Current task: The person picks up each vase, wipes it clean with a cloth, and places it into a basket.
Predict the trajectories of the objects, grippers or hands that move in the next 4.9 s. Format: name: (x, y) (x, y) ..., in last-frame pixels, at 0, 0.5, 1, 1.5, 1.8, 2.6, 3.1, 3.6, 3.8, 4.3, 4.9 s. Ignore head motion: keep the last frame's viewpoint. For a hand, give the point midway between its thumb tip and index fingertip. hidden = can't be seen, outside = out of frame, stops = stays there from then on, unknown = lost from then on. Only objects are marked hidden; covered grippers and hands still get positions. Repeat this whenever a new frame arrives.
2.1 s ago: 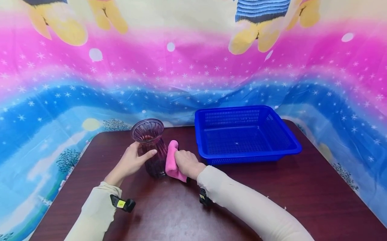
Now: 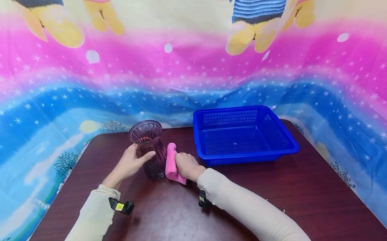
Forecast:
pink cloth: (172, 165) (172, 164) (169, 161) (165, 157) (163, 154) (162, 147) (163, 148) (163, 148) (163, 148) stops
right hand: (180, 166) (180, 165) (179, 162) (175, 159) (173, 156) (173, 149) (172, 150) (173, 152) (172, 152) (173, 153) (174, 156)

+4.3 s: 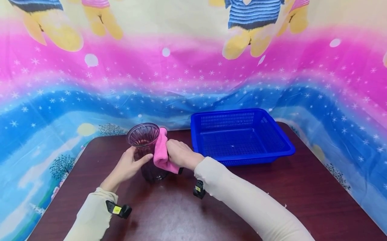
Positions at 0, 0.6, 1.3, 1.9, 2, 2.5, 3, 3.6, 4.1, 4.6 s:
pink cloth: (161, 152) (162, 153) (164, 156) (166, 159) (166, 160) (168, 163) (169, 166) stops
right hand: (171, 155) (172, 158) (172, 160) (175, 164) (175, 164) (176, 167) (177, 170) stops

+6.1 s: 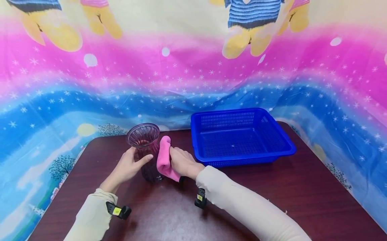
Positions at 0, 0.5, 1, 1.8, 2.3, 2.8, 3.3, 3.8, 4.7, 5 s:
pink cloth: (164, 159) (162, 153) (161, 151) (161, 152) (161, 153) (161, 155) (162, 156) (164, 159) (167, 163) (168, 165)
right hand: (173, 158) (171, 152) (170, 152) (169, 155) (169, 157) (170, 158) (171, 159) (172, 163) (175, 168) (176, 170)

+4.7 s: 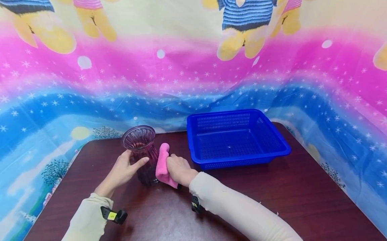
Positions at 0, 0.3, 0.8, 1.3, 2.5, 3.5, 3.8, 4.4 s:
pink cloth: (163, 165) (164, 167) (165, 169) (165, 169) (163, 164) (157, 155) stops
right hand: (171, 170) (173, 172) (173, 173) (174, 173) (172, 166) (166, 156) stops

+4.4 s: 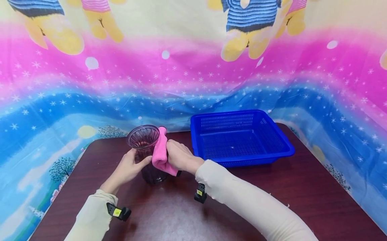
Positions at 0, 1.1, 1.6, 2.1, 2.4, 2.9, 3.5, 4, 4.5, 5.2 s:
pink cloth: (160, 151) (161, 152) (162, 156) (164, 159) (165, 161) (167, 165) stops
right hand: (169, 155) (169, 157) (171, 161) (172, 164) (173, 166) (176, 170) stops

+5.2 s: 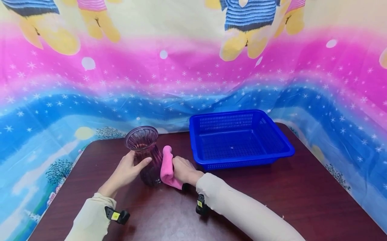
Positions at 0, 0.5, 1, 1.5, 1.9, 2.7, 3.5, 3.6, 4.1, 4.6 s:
pink cloth: (167, 167) (164, 163) (161, 158) (160, 154) (160, 153) (161, 154) (161, 154) (161, 154) (161, 155) (162, 156)
right hand: (176, 172) (174, 165) (171, 161) (169, 157) (169, 155) (168, 160) (169, 161) stops

